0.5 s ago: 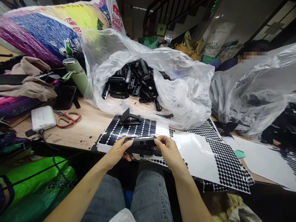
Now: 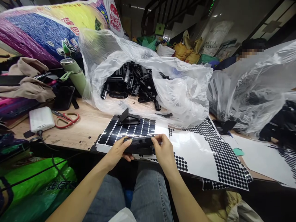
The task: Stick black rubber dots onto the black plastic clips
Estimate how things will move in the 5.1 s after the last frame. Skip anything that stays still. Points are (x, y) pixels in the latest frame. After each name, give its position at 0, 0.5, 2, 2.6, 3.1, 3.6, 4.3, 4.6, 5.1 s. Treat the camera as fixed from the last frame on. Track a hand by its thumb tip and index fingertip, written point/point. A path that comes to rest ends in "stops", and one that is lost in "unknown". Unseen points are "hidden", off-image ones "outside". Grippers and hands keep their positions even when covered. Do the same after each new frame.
black plastic clip: (140, 142) (132, 142) (137, 146) (138, 146) (135, 147) (136, 148) (161, 140) (147, 147) (146, 146)
black plastic clip: (139, 150) (126, 131) (134, 134) (135, 136) (134, 137) (135, 137) (124, 134) (148, 139) (145, 141)
left hand: (132, 139)/(134, 143) (117, 132)/(123, 134) (124, 133)/(130, 138) (125, 134)/(131, 139) (124, 134)/(131, 138) (124, 135)/(131, 139) (118, 132)/(122, 134) (136, 140)/(140, 134) (143, 140)/(142, 136)
right hand: (155, 136)/(157, 138) (175, 130)/(174, 130) (160, 134)/(161, 135) (154, 138)/(155, 142) (147, 142)/(149, 146) (147, 142)/(148, 146) (163, 141)/(163, 141) (157, 137)/(155, 133) (165, 135)/(166, 133)

